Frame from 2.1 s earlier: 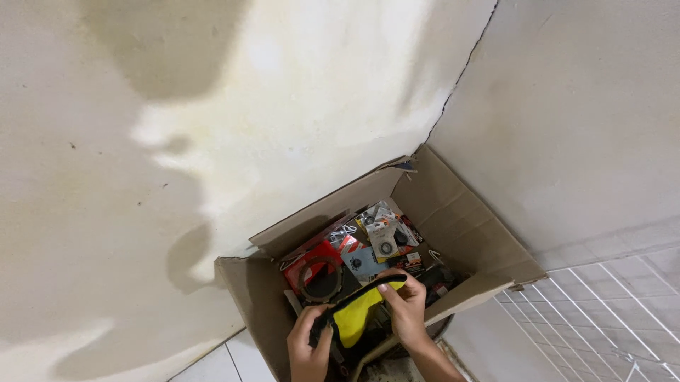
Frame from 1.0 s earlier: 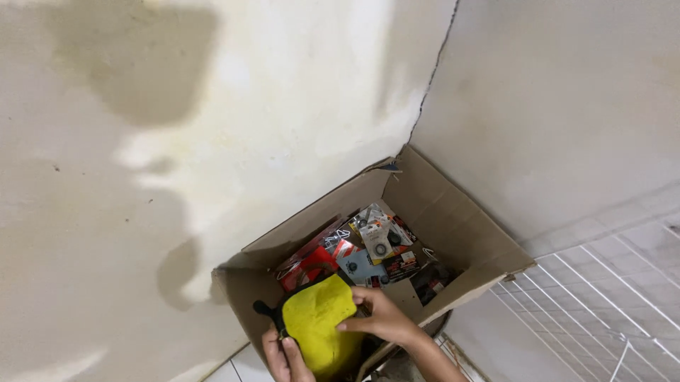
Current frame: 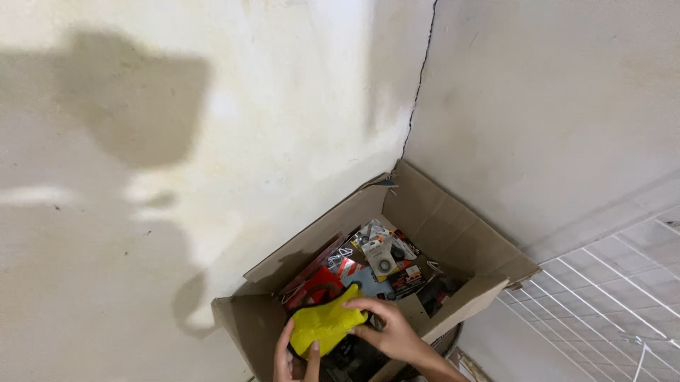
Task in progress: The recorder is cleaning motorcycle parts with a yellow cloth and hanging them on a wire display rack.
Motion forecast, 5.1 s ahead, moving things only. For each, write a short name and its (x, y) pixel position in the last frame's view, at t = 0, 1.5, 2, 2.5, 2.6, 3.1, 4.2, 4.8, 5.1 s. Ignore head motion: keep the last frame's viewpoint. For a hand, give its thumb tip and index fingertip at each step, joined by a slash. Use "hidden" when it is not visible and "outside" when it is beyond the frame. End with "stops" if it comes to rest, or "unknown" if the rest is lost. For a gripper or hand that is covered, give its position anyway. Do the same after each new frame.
yellow cloth with black trim: (324, 324) (328, 309) (331, 324) (331, 345) (325, 346) (337, 319) (349, 326) stops
left hand: (315, 342)/(293, 321) (322, 344)/(291, 324) (301, 346)/(286, 338) (291, 346)/(292, 339) (288, 348)/(281, 340) (332, 348)/(315, 321) (348, 362)/(336, 336) (345, 347)/(331, 327) (339, 346)/(331, 333)
right hand: (352, 333)/(346, 307) (350, 320)/(346, 286) (350, 326)/(340, 313) (347, 326)/(339, 290) (342, 339)/(335, 314) (355, 340)/(356, 317) (366, 289)/(361, 288) (357, 309)/(366, 301) (354, 316)/(368, 305)

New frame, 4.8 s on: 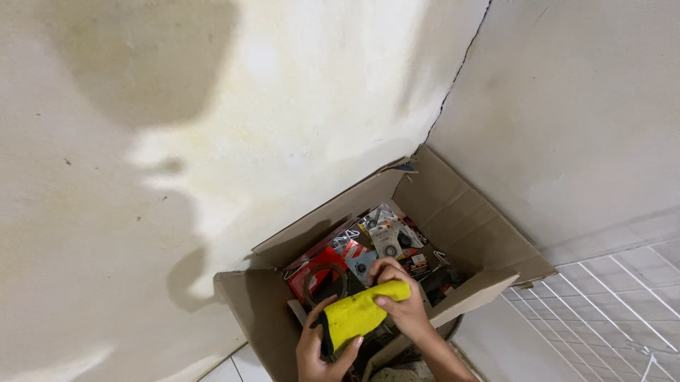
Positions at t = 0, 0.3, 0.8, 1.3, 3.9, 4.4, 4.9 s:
yellow cloth with black trim: (359, 314) (359, 312) (347, 329) (356, 323) hidden hidden hidden
left hand: (357, 336)/(343, 314) (346, 332)/(339, 318) (343, 338)/(331, 328) (349, 334)/(336, 321) (357, 275)/(346, 271) (377, 247)/(400, 237) (396, 252)/(392, 212)
right hand: (373, 300)/(381, 291) (369, 307)/(383, 295) (369, 297)/(365, 304) (378, 294)/(381, 298) unknown

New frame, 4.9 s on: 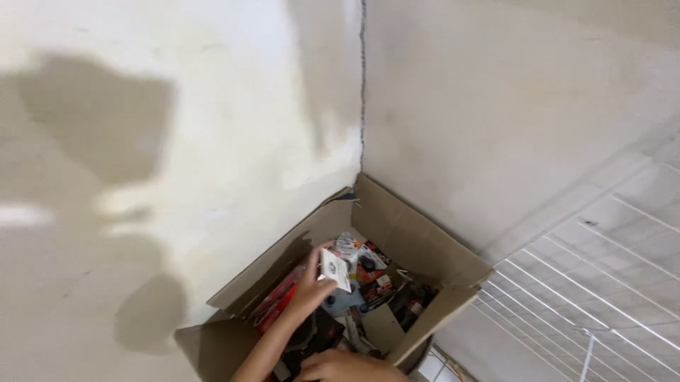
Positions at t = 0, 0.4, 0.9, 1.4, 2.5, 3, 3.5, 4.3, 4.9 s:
yellow cloth with black trim: hidden (333, 298) (306, 328) (286, 376) (317, 319) (313, 342) (322, 317) (301, 364) outside
white carded bearing pack: (335, 270) (288, 311) (301, 322) (308, 313) (296, 328) (295, 327) (290, 320) (293, 315) (298, 315)
left hand: (338, 283)/(332, 245) (252, 323)/(267, 292) (271, 314)/(300, 290) (273, 318)/(300, 294) (257, 316)/(296, 292) (270, 320)/(295, 303) (252, 313)/(280, 288) (256, 313)/(287, 279) (269, 313)/(291, 279)
right hand: outside (327, 306)/(328, 271) (300, 334)/(295, 304) (292, 362)/(279, 344) (316, 322)/(309, 296) (310, 339)/(303, 316) (315, 323)/(313, 300) (299, 355)/(295, 330) (287, 380)/(284, 346)

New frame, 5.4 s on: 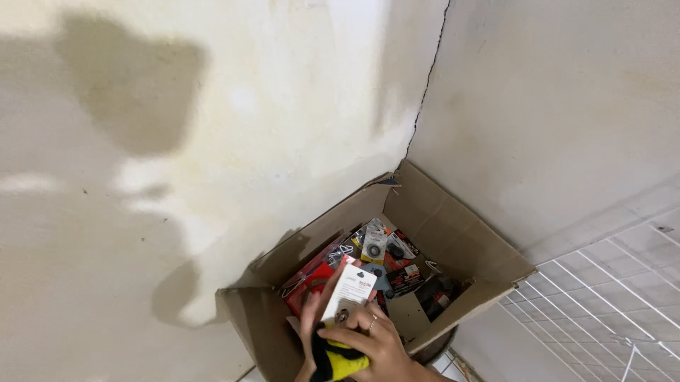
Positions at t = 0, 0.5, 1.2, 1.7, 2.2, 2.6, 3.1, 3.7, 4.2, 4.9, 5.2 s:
yellow cloth with black trim: (340, 360) (342, 355) (325, 347) (327, 337) (351, 301) (364, 299) (358, 308) (353, 323) (371, 339) (372, 315) (349, 335)
white carded bearing pack: (348, 297) (341, 295) (344, 295) (343, 292) (336, 314) (337, 316) (328, 312) (333, 302) (331, 301) (323, 307) (331, 300)
left hand: (314, 293)/(345, 262) (302, 292)/(340, 265) (301, 293)/(331, 277) (300, 307)/(316, 289) (301, 299)/(324, 284) (302, 304)/(333, 280) (296, 313)/(326, 278) (323, 302)/(323, 268) (325, 305)/(288, 270) (290, 292)/(309, 262) (314, 287)/(350, 272)
right hand: (331, 360)/(327, 332) (341, 340)/(337, 318) (331, 330)/(328, 316) (321, 332)/(324, 309) (340, 298)/(343, 282) (351, 295)/(359, 275) (349, 305)/(347, 289) (342, 321)/(345, 295) (364, 319)/(370, 298) (364, 321)/(360, 296) (354, 327)/(339, 307)

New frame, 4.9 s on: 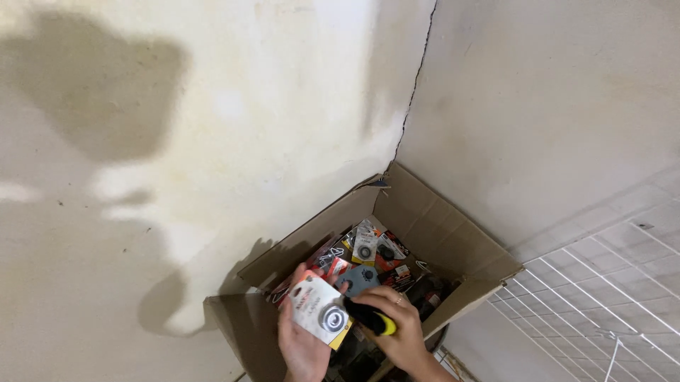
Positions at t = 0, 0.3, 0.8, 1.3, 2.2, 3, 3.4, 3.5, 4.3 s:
yellow cloth with black trim: (371, 318) (348, 339) (344, 314) (346, 333) (351, 322) (347, 353) (348, 339) (329, 353) (345, 326)
white carded bearing pack: (321, 311) (328, 304) (333, 328) (327, 327) (336, 331) (305, 318) (314, 324) (324, 317) (315, 313)
left hand: (287, 296)/(306, 266) (311, 290)/(348, 275) (310, 298)/(333, 280) (310, 308)/(337, 289) (308, 294)/(344, 280) (257, 325)/(282, 281) (285, 318)/(317, 276) (281, 315)/(314, 272) (289, 304)/(318, 286)
right hand: (362, 324)/(358, 299) (353, 331)/(337, 311) (328, 309)/(329, 291) (327, 318)/(327, 306) (342, 315)/(340, 297) (341, 351)/(346, 327) (329, 310)/(337, 295) (325, 344)/(329, 330) (323, 297)/(329, 284)

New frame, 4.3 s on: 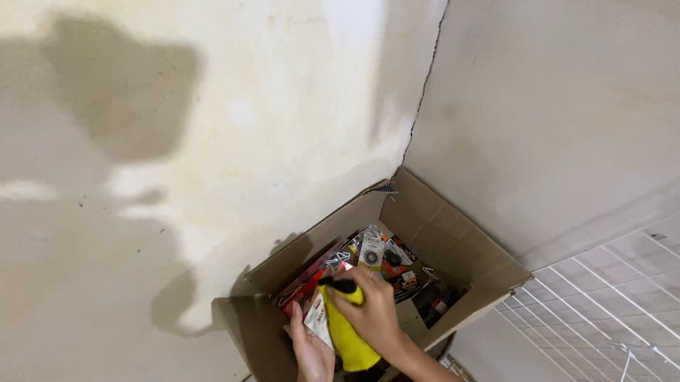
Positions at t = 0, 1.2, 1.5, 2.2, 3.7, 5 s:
yellow cloth with black trim: (348, 329) (331, 346) (317, 359) (341, 348) (355, 308) (334, 361)
white carded bearing pack: (319, 317) (319, 328) (326, 310) (341, 312) (341, 335) (324, 316)
left hand: (293, 308)/(322, 290) (302, 299)/(330, 278) (281, 305)/(314, 269) (300, 330)/(336, 294) (308, 314)/(333, 305) (271, 326)/(315, 283)
right hand: (327, 300)/(332, 287) (311, 318)/(316, 301) (312, 346)/(310, 333) (325, 328)/(324, 316) (355, 311)/(347, 302) (328, 358)/(326, 345)

